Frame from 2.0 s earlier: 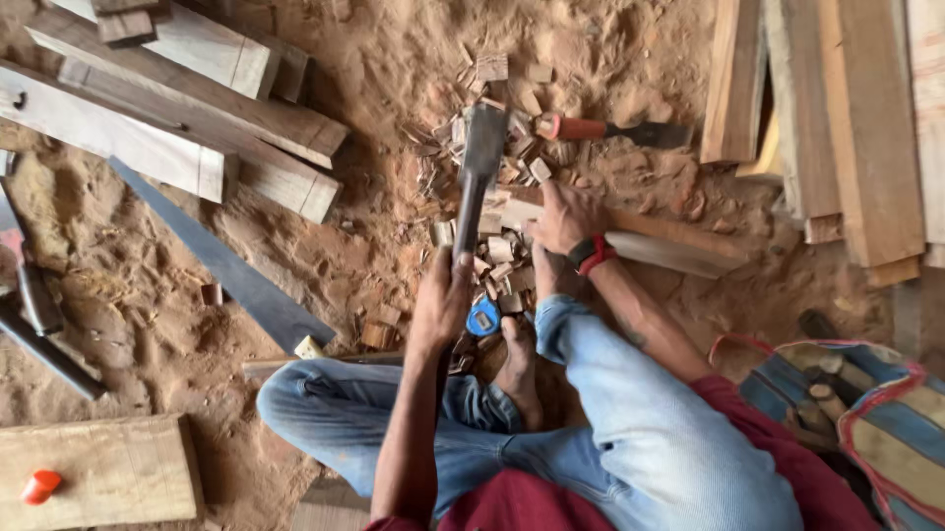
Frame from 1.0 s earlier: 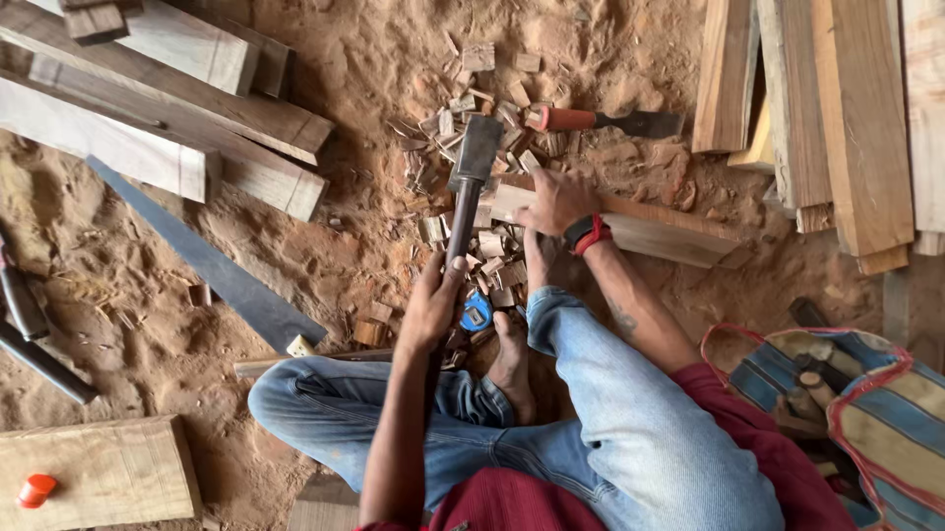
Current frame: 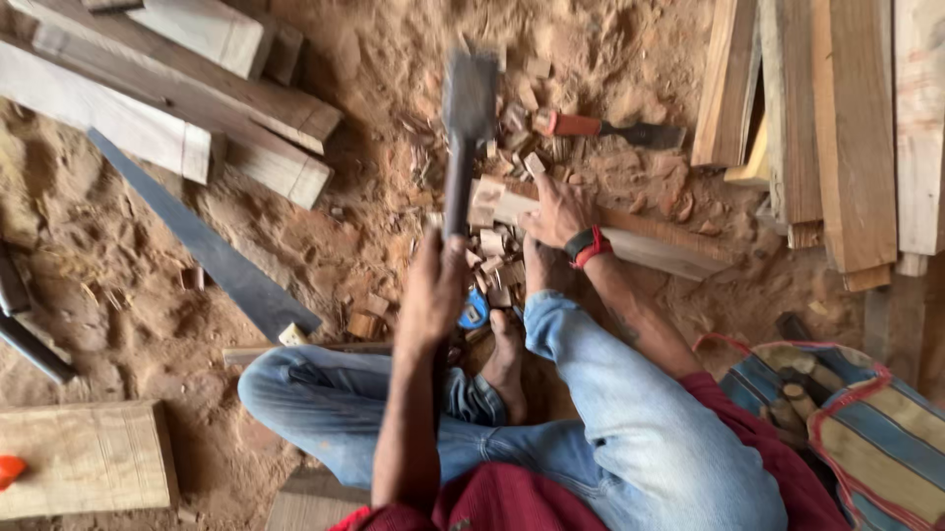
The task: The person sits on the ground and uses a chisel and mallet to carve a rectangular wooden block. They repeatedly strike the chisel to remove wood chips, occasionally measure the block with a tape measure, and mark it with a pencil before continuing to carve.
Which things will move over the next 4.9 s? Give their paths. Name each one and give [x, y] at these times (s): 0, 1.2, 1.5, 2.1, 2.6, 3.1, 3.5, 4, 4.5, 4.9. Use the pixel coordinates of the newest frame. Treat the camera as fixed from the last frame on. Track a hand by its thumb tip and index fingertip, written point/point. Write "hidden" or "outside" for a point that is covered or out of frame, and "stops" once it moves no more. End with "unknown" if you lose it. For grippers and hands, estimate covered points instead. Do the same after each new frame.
long-handled metal adze: [456, 211] [427, 198] [453, 216] [445, 194] [422, 142] [437, 177] [465, 246] [460, 215] [445, 251] [438, 249]
left hand: [457, 239]/[466, 240] [424, 242]/[436, 241] [458, 245]/[463, 239] [449, 245]/[456, 239] [420, 226]/[430, 220] [432, 230]/[443, 221] [466, 251]/[472, 256] [457, 248]/[462, 251] [445, 269]/[448, 277] [440, 264]/[443, 281]
right hand: [523, 216]/[539, 175] [522, 219]/[542, 180] [524, 219]/[544, 188] [527, 218]/[543, 177] [524, 219]/[539, 175] [521, 216]/[536, 169] [525, 218]/[539, 179] [526, 219]/[540, 181] [518, 213]/[527, 158] [509, 165]/[532, 150]

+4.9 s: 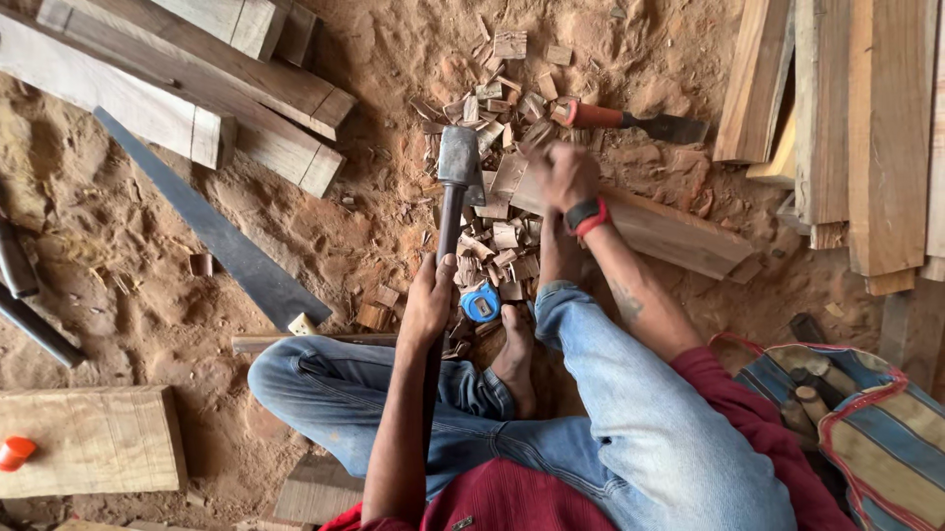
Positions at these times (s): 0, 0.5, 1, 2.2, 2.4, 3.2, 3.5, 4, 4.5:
long-handled metal adze: [447, 240] [457, 242] [480, 214] [487, 226] [470, 191] [483, 208] [474, 218] [485, 217] [484, 248]
left hand: [449, 256]/[451, 273] [458, 260]/[459, 271] [480, 243]/[486, 248] [489, 231]/[490, 235] [465, 233]/[472, 230] [483, 243]/[484, 247] [468, 239]/[472, 236] [491, 236]/[494, 230] [490, 247]/[483, 240]
right hand: [520, 155]/[544, 140] [536, 212]/[560, 172] [536, 212]/[565, 185] [536, 213]/[561, 186] [535, 211]/[559, 184] [536, 214]/[561, 188] [536, 202]/[558, 170] [537, 210]/[561, 182] [532, 206]/[559, 181]

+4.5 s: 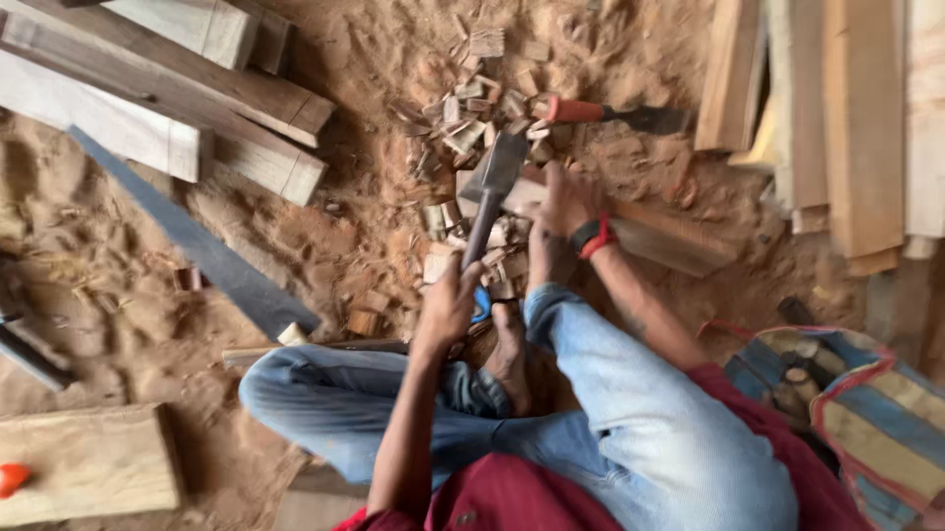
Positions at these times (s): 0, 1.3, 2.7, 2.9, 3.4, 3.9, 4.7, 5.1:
long-handled metal adze: [475, 246] [475, 231] [463, 200] [481, 234] [488, 208] [448, 237] stops
left hand: [481, 245]/[474, 239] [471, 241]/[473, 250] [457, 240]/[466, 234] [484, 246]/[487, 251] [484, 239]/[485, 244] [448, 255]/[451, 263] stops
right hand: [521, 202]/[547, 175] [525, 203]/[549, 171] [534, 206]/[560, 177] [533, 205]/[559, 180] [532, 205]/[557, 179] [536, 198]/[556, 161] [530, 207]/[543, 151] [543, 217]/[552, 163]

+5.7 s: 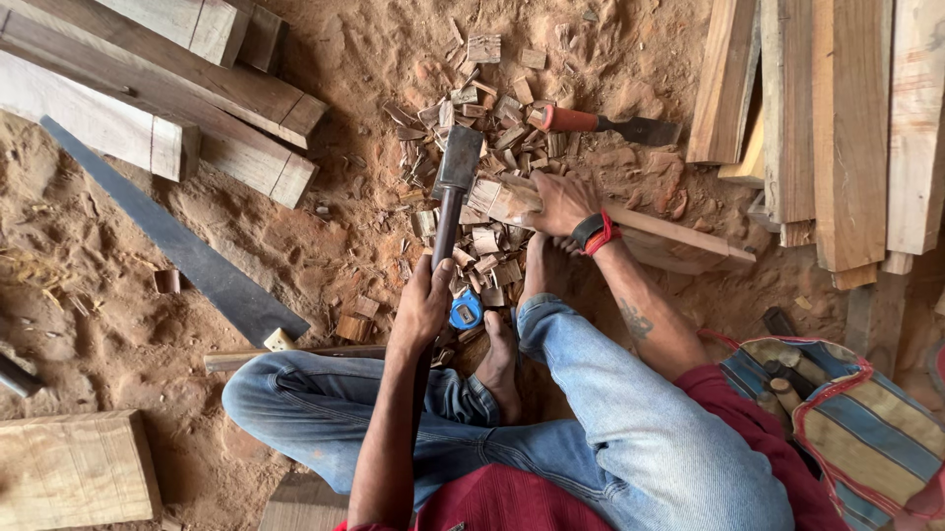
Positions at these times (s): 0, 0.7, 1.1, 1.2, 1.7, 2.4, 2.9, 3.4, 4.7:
long-handled metal adze: [443, 243] [453, 225] [456, 212] [451, 218] [441, 211] [437, 228] [446, 217] [462, 215] [440, 201]
left hand: [444, 261]/[449, 271] [451, 264]/[455, 259] [452, 248]/[455, 246] [451, 260]/[451, 254] [438, 259]/[442, 250] [440, 265]/[441, 263] [445, 263]/[449, 258] [456, 260]/[457, 249] [443, 255]/[445, 246]

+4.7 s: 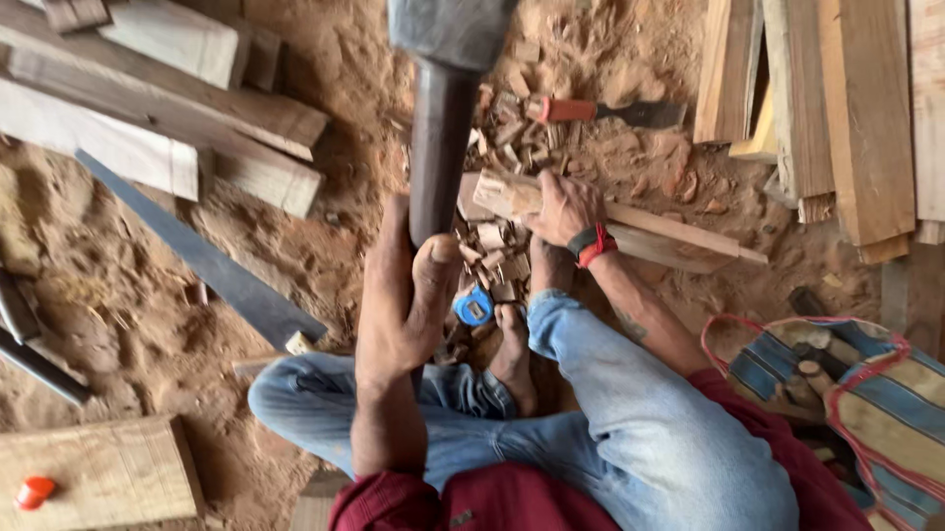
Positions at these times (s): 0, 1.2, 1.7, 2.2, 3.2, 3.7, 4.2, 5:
long-handled metal adze: [433, 199] [441, 213] [460, 203] [458, 232] [473, 238] [464, 217] [435, 200] [471, 247]
left hand: [438, 252]/[442, 243] [437, 263]/[443, 248] [454, 249]/[455, 253] [455, 255]/[461, 263] [471, 252]/[476, 258] [462, 251]/[464, 258] [436, 243]/[449, 241] [466, 264]/[468, 267]

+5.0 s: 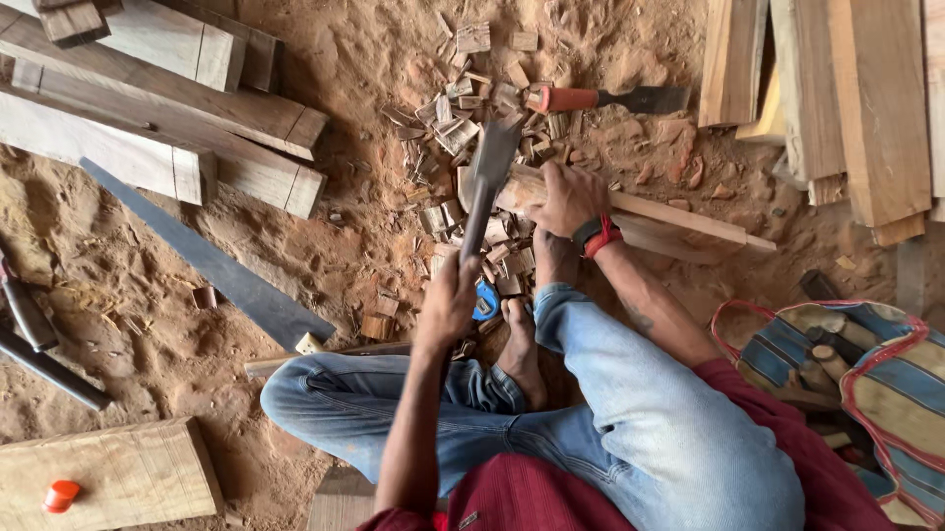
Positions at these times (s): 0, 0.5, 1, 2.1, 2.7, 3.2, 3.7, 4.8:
long-handled metal adze: [472, 240] [396, 287] [392, 328] [395, 345] [395, 345] [395, 345] [393, 337] [342, 318]
rectangular wooden block with tenon: [620, 209] [621, 204] [608, 220] [586, 224] [577, 229] stops
blue tape measure: [484, 301] [484, 301] [484, 301] [484, 294] [481, 292] [502, 251] [502, 260] [661, 266]
left hand: [468, 257]/[471, 260] [407, 302]/[389, 302] [405, 334]/[385, 327] [506, 324]/[490, 273] [497, 312]/[479, 269] [506, 282]/[490, 252] [426, 297]/[401, 286] [415, 334]/[401, 312]
right hand: [535, 207]/[550, 180] [534, 203]/[549, 173] [528, 209]/[529, 173] [540, 212]/[546, 170] [546, 201]/[539, 185] [511, 259]/[498, 235] [492, 283]/[479, 262] [641, 263]/[644, 259]

